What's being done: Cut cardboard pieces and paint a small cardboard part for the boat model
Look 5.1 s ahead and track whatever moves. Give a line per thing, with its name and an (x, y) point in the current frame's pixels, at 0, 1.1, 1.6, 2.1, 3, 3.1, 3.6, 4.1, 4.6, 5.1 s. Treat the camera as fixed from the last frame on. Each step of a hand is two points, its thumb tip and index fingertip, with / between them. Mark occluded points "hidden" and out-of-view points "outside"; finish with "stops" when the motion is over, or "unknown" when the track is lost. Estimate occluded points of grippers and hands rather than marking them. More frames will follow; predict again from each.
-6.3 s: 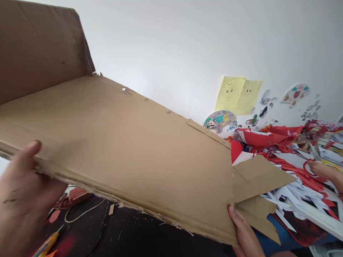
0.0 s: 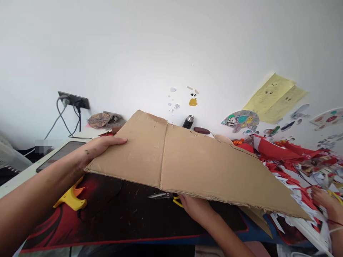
large brown cardboard sheet: (190, 163) hidden (187, 165) (182, 166) (191, 158) (190, 159) (188, 157) (186, 156) (185, 155) (186, 151)
scissors with red and yellow handles: (173, 197) (173, 206) (172, 216) (171, 233) outside outside (157, 251) (160, 250) (169, 231) (167, 224)
right hand: (180, 192)/(169, 188) (178, 209)/(172, 200) (174, 226)/(168, 207) outside/(164, 231) outside outside outside/(137, 250) outside/(141, 249) (166, 236)/(153, 232) (165, 221)/(152, 221)

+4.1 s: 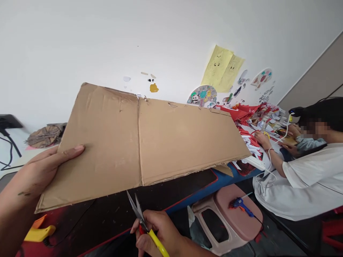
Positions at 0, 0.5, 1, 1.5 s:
large brown cardboard sheet: (153, 141) (151, 141) (148, 137) (147, 137)
scissors with red and yellow handles: (145, 226) (147, 209) (143, 204) (143, 205)
left hand: (90, 148)/(85, 152) (89, 152)/(83, 149) (90, 150)/(80, 151) (90, 154)/(77, 153)
right hand: (134, 246)/(129, 235) (140, 214)/(135, 217) (135, 203)/(130, 209) (134, 206)/(130, 211)

